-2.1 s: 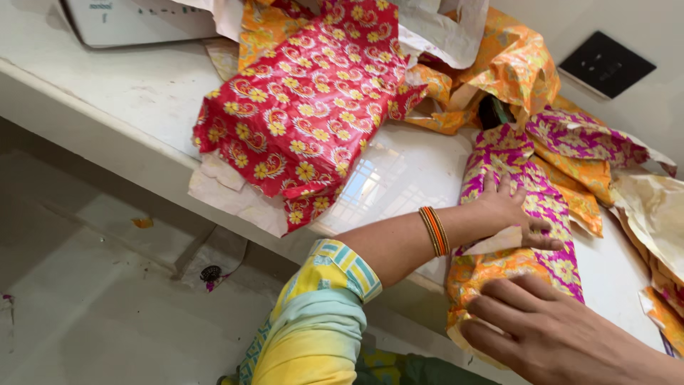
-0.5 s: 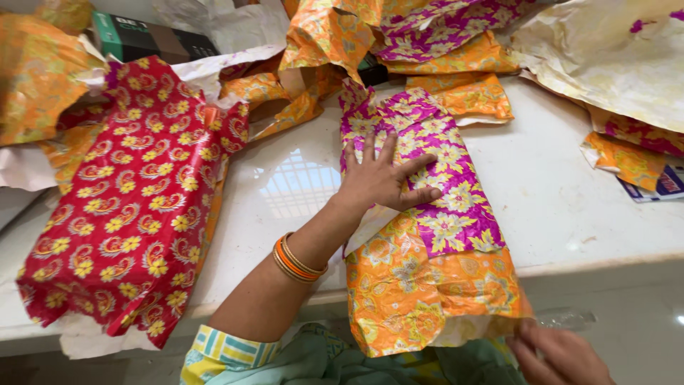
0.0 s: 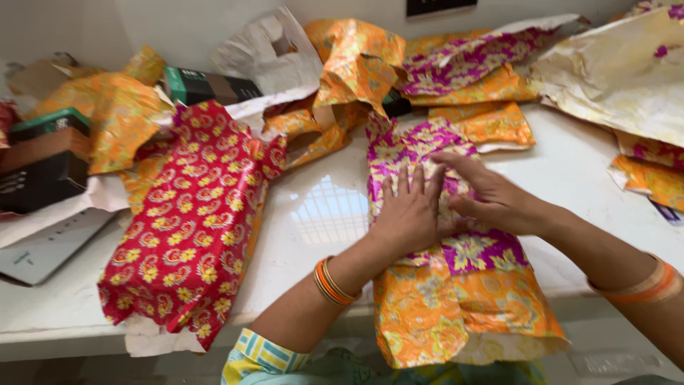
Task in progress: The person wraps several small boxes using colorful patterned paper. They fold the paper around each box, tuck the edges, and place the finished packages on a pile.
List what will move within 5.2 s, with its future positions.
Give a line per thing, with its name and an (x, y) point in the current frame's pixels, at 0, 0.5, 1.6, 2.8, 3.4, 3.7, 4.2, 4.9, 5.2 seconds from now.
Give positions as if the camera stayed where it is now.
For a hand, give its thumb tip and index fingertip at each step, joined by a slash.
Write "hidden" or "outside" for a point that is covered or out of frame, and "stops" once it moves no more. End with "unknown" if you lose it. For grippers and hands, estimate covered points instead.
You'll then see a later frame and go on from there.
box wrapped in purple and orange floral paper: (449, 235) (442, 229) (454, 223) (458, 228) (446, 227) (447, 228) (446, 211) (433, 201) (432, 200)
left hand: (469, 227)/(442, 162) (455, 183)/(393, 136) (374, 260)/(373, 257) (419, 160)/(421, 153) (419, 238)/(428, 166) (435, 257)/(440, 177) (449, 269)/(461, 191) (446, 284)/(466, 201) (447, 274)/(469, 203)
right hand: (449, 210)/(436, 155) (429, 206)/(399, 157) (414, 226)/(396, 174) (415, 233)/(400, 177) (425, 242)/(405, 184) (462, 238)/(438, 195) (533, 266)/(520, 241) (493, 275)/(490, 268) (478, 283)/(482, 265)

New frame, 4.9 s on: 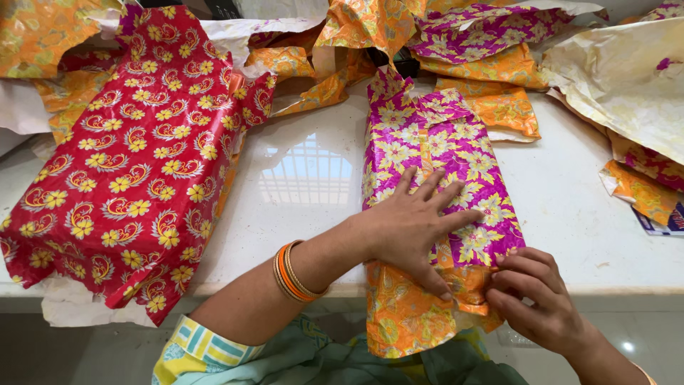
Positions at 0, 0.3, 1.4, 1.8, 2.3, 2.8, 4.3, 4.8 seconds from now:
left hand: (439, 301)/(478, 211) (441, 289)/(482, 214) (452, 294)/(486, 216) (451, 292)/(485, 214) (444, 309)/(483, 217) (434, 296)/(484, 217) (441, 293)/(471, 213) (364, 299)/(302, 221)
right hand: (488, 297)/(490, 291) (472, 304)/(485, 288) (471, 336)/(456, 315) (464, 337)/(457, 319) (464, 296)/(472, 291) (498, 322)/(478, 316) (475, 250)/(483, 242) (466, 243)/(472, 233)

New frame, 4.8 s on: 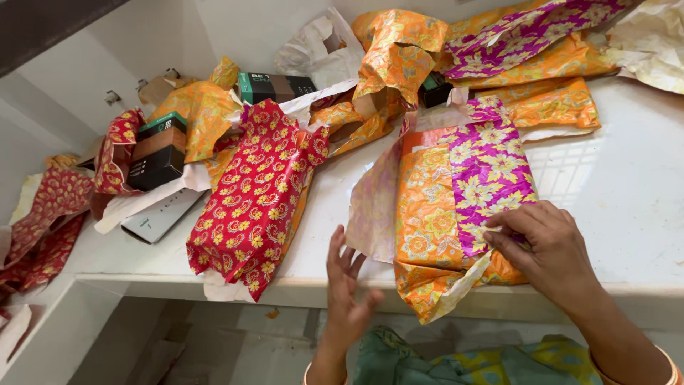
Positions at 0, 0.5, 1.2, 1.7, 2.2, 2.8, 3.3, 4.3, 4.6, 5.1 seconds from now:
box wrapped in purple and orange floral paper: (462, 198) (464, 194) (470, 193) (469, 191) (469, 185) (466, 188) (461, 192) (421, 158) (399, 153) (378, 160)
left hand: (387, 289)/(338, 233) (400, 242)/(396, 237) (415, 315)/(436, 249) (433, 279)/(436, 252) (442, 254)/(424, 245) (444, 247)/(409, 195) (450, 249)/(414, 201) (419, 266)/(343, 185) (409, 255)/(342, 189) (381, 241)/(377, 187)
right hand: (486, 238)/(492, 228) (489, 246)/(459, 238) (495, 257)/(451, 232) (485, 255)/(452, 231) (476, 295)/(454, 230) (472, 261)/(457, 233) (476, 262)/(529, 165) (441, 273)/(534, 194) (440, 266)/(475, 183) (413, 269)/(389, 242)

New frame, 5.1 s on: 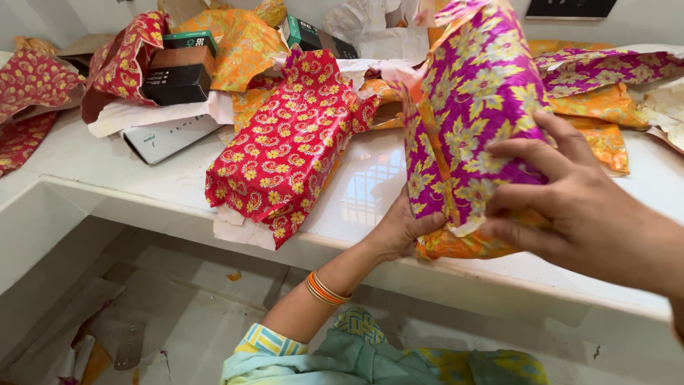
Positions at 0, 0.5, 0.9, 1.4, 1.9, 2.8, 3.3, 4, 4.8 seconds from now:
box wrapped in purple and orange floral paper: (479, 134) (428, 123) (349, 88) (325, 102) (325, 106) (327, 103) (325, 109) (306, 131) (292, 122)
crumpled orange floral wrapping paper: (456, 54) (456, 54) (456, 54) (456, 54) (456, 54) (456, 54) (456, 54) (438, 47) (453, 43)
left hand: (445, 214)/(440, 167) (396, 167)/(449, 172) (327, 138)/(375, 118) (325, 150)/(340, 131) (343, 141)/(355, 137) (305, 213)/(303, 204) (309, 134)/(297, 119) (302, 137)/(288, 124) (304, 136)/(293, 126)
right hand: (490, 244)/(481, 211) (391, 150)/(384, 83) (215, 96)/(239, 74) (215, 136)/(236, 118) (229, 155)/(249, 137) (220, 158)/(229, 142) (306, 72)/(313, 43) (314, 79)/(315, 67) (347, 79)/(351, 46)

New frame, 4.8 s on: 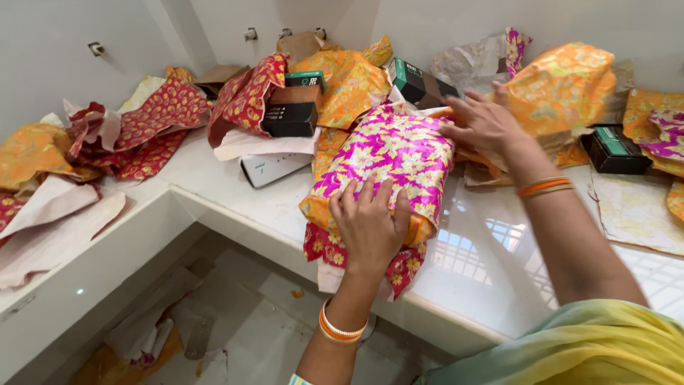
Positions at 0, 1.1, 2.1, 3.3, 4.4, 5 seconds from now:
black and green box with brown tape: (293, 104) (293, 104) (283, 116) (280, 118) (456, 106) (547, 56)
red paisley wrapping paper piece: (248, 98) (248, 98) (248, 98) (238, 92) (338, 80) (420, 54)
orange floral wrapping sheet with white back: (641, 209) (641, 209) (641, 209) outside hidden outside
crumpled orange floral wrapping paper: (556, 94) (592, 129) stops
left hand: (403, 193)/(389, 179) (308, 127)/(265, 95) (277, 139)/(245, 124) (274, 122)/(238, 115) (447, 102)/(414, 79) (547, 62)/(515, 31)
right hand: (438, 128)/(444, 96) (598, 376)/(588, 321) outside outside unknown

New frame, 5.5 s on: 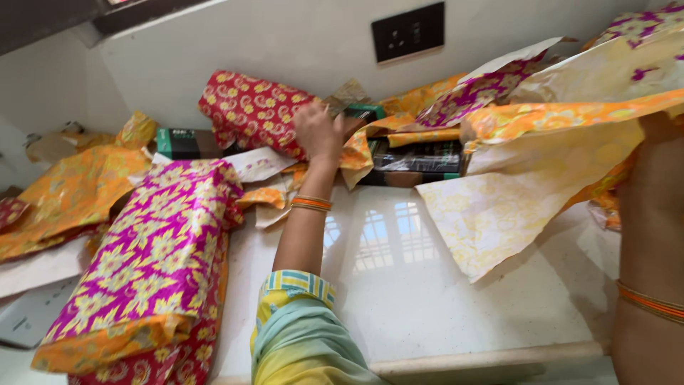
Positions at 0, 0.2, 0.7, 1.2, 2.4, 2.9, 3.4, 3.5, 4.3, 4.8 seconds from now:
black and green box with glossy taped face: (411, 160) (411, 160) (408, 165) (456, 162) (363, 182) (278, 167) (287, 167) (295, 169) (430, 216) (498, 248)
orange floral wrapping sheet with white back: (545, 160) (547, 161) (553, 162) (594, 145) (541, 147) (472, 241) (483, 260) (467, 272) (497, 286) (497, 286)
left hand: (345, 121)/(326, 114) (423, 158)/(413, 143) (390, 178)/(372, 144) (439, 151)/(418, 149) (365, 226)/(292, 191) (315, 212)/(229, 211) (315, 214)/(244, 204) (318, 214)/(252, 203) (425, 276)/(358, 213) (413, 277)/(389, 238)

